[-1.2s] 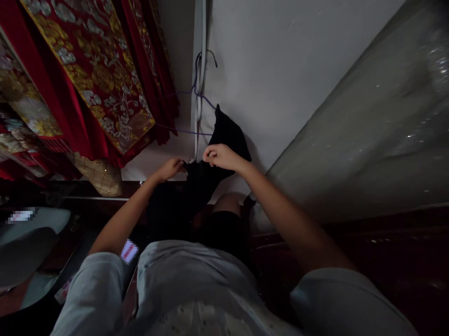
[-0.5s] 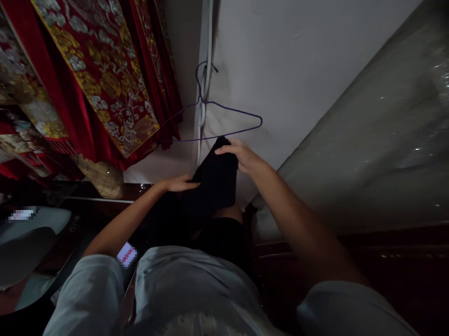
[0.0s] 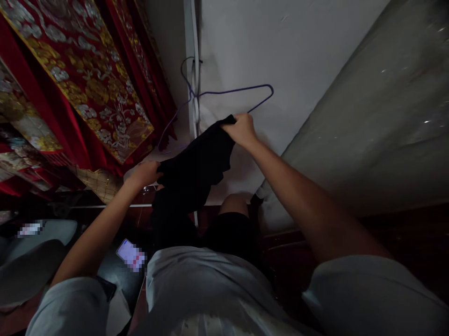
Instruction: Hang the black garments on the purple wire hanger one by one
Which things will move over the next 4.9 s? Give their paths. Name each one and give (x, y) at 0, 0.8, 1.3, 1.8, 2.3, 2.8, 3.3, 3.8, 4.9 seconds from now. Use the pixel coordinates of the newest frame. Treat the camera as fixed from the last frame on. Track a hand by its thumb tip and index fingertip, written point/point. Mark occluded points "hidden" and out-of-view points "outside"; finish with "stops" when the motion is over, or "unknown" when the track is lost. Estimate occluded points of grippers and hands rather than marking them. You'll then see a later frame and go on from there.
black zip-up garment: (191, 173) (206, 154) (214, 145) (204, 152) (199, 140) (173, 186) (211, 143) (200, 151) (198, 151)
purple wire hanger: (200, 105) (202, 96) (196, 92) (190, 92) (158, 86) (170, 139) (225, 78) (206, 92) (208, 97)
left hand: (161, 175)/(160, 172) (162, 126)/(169, 123) (161, 111)/(160, 116) (166, 111)/(161, 115) (158, 117)/(160, 109) (211, 141)/(214, 128) (140, 122)/(143, 125) (196, 144)/(189, 158) (196, 174)/(199, 177)
right hand: (218, 124)/(227, 127) (254, 105)/(261, 97) unknown

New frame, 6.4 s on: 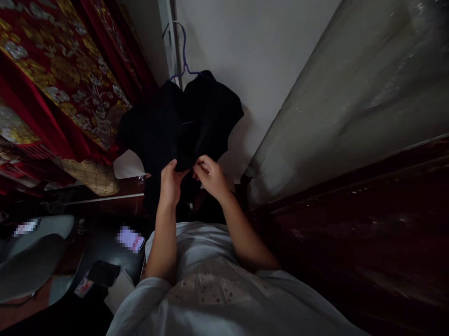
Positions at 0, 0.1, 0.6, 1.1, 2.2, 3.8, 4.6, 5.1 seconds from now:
black zip-up garment: (181, 133) (181, 133) (182, 134) (181, 134) (186, 165) (190, 145) (204, 133) (192, 139)
purple wire hanger: (185, 73) (185, 73) (185, 73) (185, 73) (185, 73) (202, 73) (183, 74) (176, 77)
left hand: (176, 158)/(180, 161) (173, 156)/(179, 160) (195, 166)/(192, 160) (197, 156)/(196, 152) (150, 157)/(159, 167) (152, 113)/(153, 114) (155, 94)/(156, 100) (155, 90)/(145, 94)
right hand: (192, 165)/(195, 166) (193, 164)/(197, 168) (192, 162)/(194, 171) (180, 77)/(185, 93) (195, 151)/(200, 160) (217, 106)/(227, 108) (249, 85)/(261, 90) unknown

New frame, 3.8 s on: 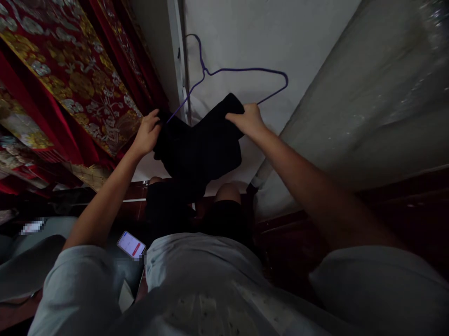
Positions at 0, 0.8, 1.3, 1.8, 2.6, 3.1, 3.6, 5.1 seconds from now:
black zip-up garment: (196, 154) (211, 143) (199, 147) (188, 157) (167, 174) (192, 133) (207, 151) (182, 146)
purple wire hanger: (210, 86) (192, 88) (185, 89) (171, 98) (141, 119) (170, 49) (183, 86) (178, 89)
left hand: (161, 122)/(161, 122) (164, 105)/(165, 110) (164, 100)/(154, 104) (127, 44)/(158, 66) (143, 121)/(134, 132) (157, 129)/(161, 116) (188, 161)/(185, 158) (188, 170)/(189, 172)
right hand: (225, 116)/(235, 118) (257, 97)/(270, 103) unknown

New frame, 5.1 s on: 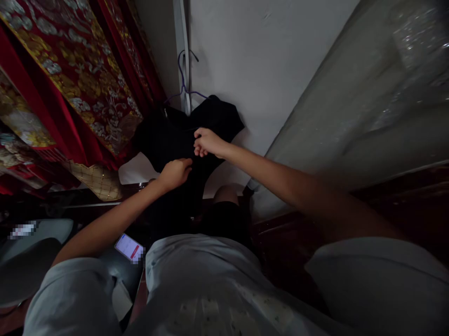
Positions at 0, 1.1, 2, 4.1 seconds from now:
black zip-up garment: (184, 147) (191, 150) (197, 152) (178, 170)
left hand: (189, 170)/(190, 173) (188, 105)/(188, 108) (150, 142)/(151, 141) (145, 144)/(144, 154)
right hand: (195, 144)/(192, 138) (187, 97)/(186, 96) (198, 142)/(194, 134) (199, 137)/(195, 130)

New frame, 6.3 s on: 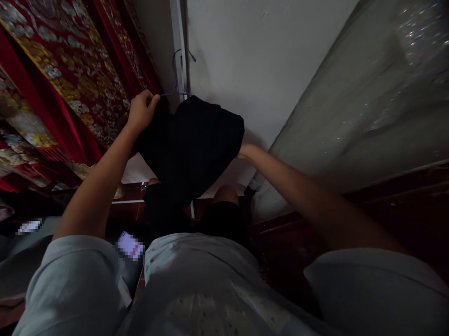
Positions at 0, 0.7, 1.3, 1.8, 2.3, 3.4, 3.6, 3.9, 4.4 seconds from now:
black zip-up garment: (193, 149) (184, 146) (168, 184) (193, 159) (196, 141) (190, 142) (194, 139) (198, 142) (187, 142)
purple wire hanger: (176, 93) (145, 104) (170, 130) (193, 99) (199, 71) (193, 93) stops
left hand: (161, 93)/(156, 105) (151, 114)/(148, 114) (190, 126)/(183, 126) (167, 112)/(167, 112) (187, 141)/(188, 126) (196, 158)/(196, 165) (189, 157)/(190, 154) (204, 177)/(201, 175) (202, 176)/(204, 178)
right hand: (213, 134)/(211, 135) (219, 60)/(198, 110) (188, 152)/(187, 122) (212, 138)/(221, 102) (211, 112)/(229, 79) (200, 167)/(200, 180) (210, 164)/(213, 180) (201, 167)/(203, 183) (196, 134)/(196, 143)

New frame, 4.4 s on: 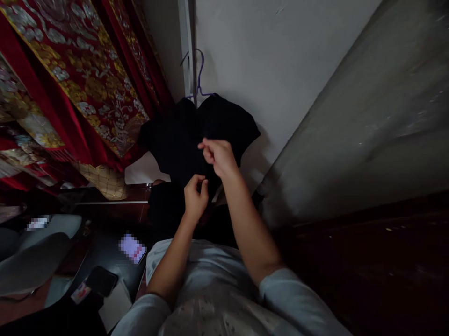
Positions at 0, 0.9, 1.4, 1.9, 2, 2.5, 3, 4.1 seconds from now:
black zip-up garment: (193, 145) (203, 157) (187, 149) (200, 168) (204, 183) (210, 188) (213, 170) (190, 165)
purple wire hanger: (199, 93) (199, 93) (199, 93) (199, 93) (199, 93) (199, 93) (199, 93) (205, 106)
left hand: (207, 181)/(209, 182) (205, 108)/(199, 115) (133, 95)/(143, 105) (177, 165)/(180, 164) (173, 162)/(179, 162) (196, 148)/(196, 139) (179, 186)/(171, 188) (159, 146)/(150, 149)
right hand: (202, 137)/(202, 147) (203, 97)/(202, 123) (200, 151)/(199, 160) (205, 152)/(205, 163) (208, 153)/(209, 163) (199, 159)/(197, 165) (222, 131)/(234, 128) (215, 128)/(221, 133)

